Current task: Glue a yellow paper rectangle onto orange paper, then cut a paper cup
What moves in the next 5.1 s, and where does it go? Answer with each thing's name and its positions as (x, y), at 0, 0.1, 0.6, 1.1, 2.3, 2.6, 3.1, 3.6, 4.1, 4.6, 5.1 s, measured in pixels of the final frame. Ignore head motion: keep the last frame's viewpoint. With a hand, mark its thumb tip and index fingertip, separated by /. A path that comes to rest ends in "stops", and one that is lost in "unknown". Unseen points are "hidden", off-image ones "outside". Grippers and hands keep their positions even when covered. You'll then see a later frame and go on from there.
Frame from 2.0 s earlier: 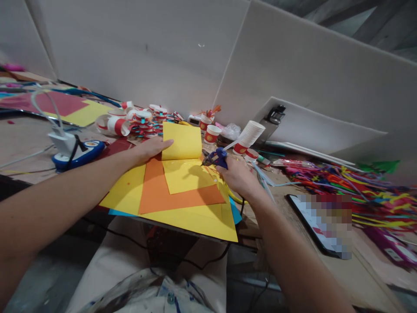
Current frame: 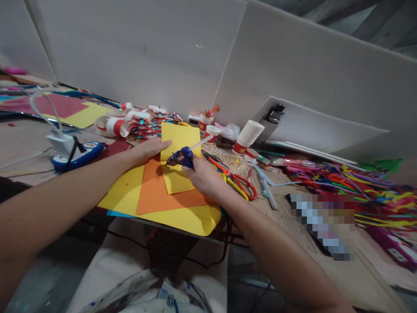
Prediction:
blue hot glue gun: (183, 157) (186, 158) (206, 158) (211, 157) (239, 154) (238, 157) (237, 162) stops
small yellow paper rectangle: (180, 142) (180, 142) (181, 146) (180, 146) (186, 162) (185, 171) stops
left hand: (175, 143)/(173, 149) (175, 143)/(173, 149) (175, 143)/(175, 148) (176, 143)/(175, 147) (174, 169)/(178, 167) (177, 153)/(177, 167) (186, 175)/(185, 156) (184, 177)/(188, 159) (179, 164)/(180, 154) (184, 175)/(183, 155) (183, 175)/(184, 156)
right hand: (184, 168)/(187, 166) (186, 168)/(189, 166) (206, 166)/(208, 165) (211, 165)/(211, 168) (234, 156)/(236, 161) (215, 150)/(212, 148) (183, 172)/(187, 159) (185, 176)/(192, 162) (173, 180)/(180, 162) (176, 180)/(184, 163) (183, 180)/(191, 165)

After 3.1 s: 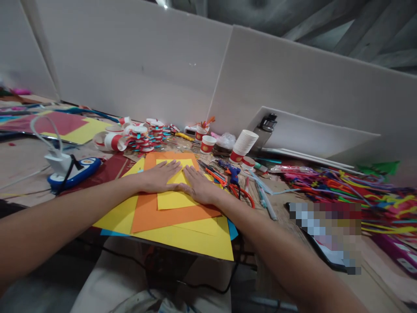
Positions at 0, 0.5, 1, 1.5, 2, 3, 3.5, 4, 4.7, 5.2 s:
left hand: (182, 187)/(182, 167) (180, 190)/(185, 171) (175, 176)/(177, 165) (180, 187)/(180, 166) (180, 187)/(181, 167) (178, 190)/(179, 168) (169, 178)/(172, 166) (180, 193)/(183, 174) (179, 170)/(183, 170) (176, 179)/(179, 179)
right hand: (178, 184)/(184, 170) (181, 189)/(188, 173) (169, 193)/(177, 173) (172, 193)/(180, 175) (178, 193)/(187, 176) stops

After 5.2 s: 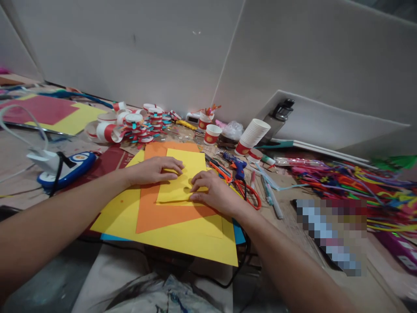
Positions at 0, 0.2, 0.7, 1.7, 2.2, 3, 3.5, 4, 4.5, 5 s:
blue hot glue gun: (238, 165) (238, 165) (238, 165) (250, 148) (250, 153) (209, 164) (211, 164) (214, 164) (200, 166) (180, 168)
small yellow paper rectangle: (182, 177) (181, 176) (185, 169) (181, 159) stops
left hand: (178, 177)/(182, 176) (179, 175)/(182, 178) (178, 173)/(178, 174) (176, 158)/(176, 156) stops
right hand: (189, 198)/(192, 195) (190, 190)/(190, 193) (209, 164)/(205, 165) (242, 160)/(245, 153) (248, 164)/(249, 156) (208, 175)/(208, 173) (212, 175)/(212, 171) (216, 175)/(216, 171) (202, 177)/(202, 171) (180, 180)/(181, 171)

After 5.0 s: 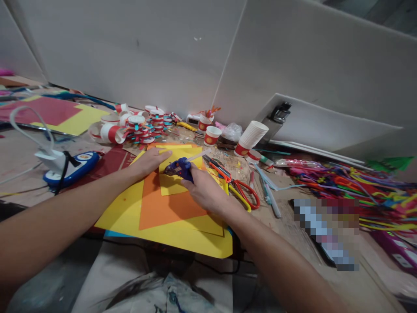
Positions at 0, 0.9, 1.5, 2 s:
blue hot glue gun: (181, 168) (204, 168) (187, 167) (198, 169)
right hand: (181, 180)/(182, 171) (204, 179)/(205, 176) (189, 179)/(190, 173) (199, 179)/(199, 174)

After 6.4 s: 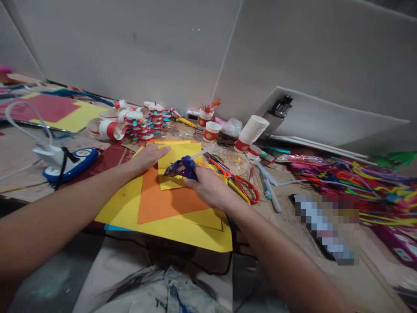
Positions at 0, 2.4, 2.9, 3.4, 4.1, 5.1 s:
blue hot glue gun: (184, 168) (215, 159) (217, 160) (195, 162) (183, 167) (213, 161)
right hand: (185, 179)/(186, 175) (215, 168)/(218, 169) (216, 169)/(219, 170) (198, 173)/(199, 170) (185, 179)/(185, 175) (212, 172)/(214, 171)

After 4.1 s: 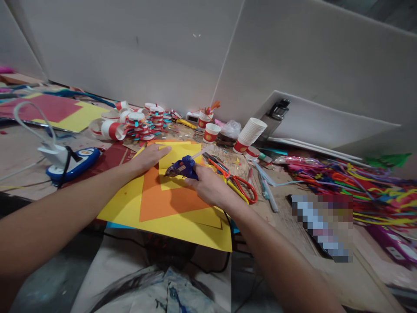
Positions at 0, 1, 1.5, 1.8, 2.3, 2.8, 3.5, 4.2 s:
blue hot glue gun: (184, 167) (213, 162) (209, 161) (217, 161) (244, 153) (243, 156) (240, 161) (240, 161)
small yellow paper rectangle: (180, 152) (180, 156) (180, 156) (182, 159) (183, 165) stops
left hand: (175, 150)/(171, 158) (175, 150)/(170, 158) (175, 149)/(173, 157) (179, 156)/(180, 162) (175, 153)/(180, 171) (183, 179)/(187, 162) (180, 176)/(184, 162) (182, 178)/(183, 159)
right hand: (185, 179)/(186, 175) (212, 173)/(214, 172) (209, 172)/(208, 171) (217, 169)/(219, 174) (243, 159)/(244, 162) unknown

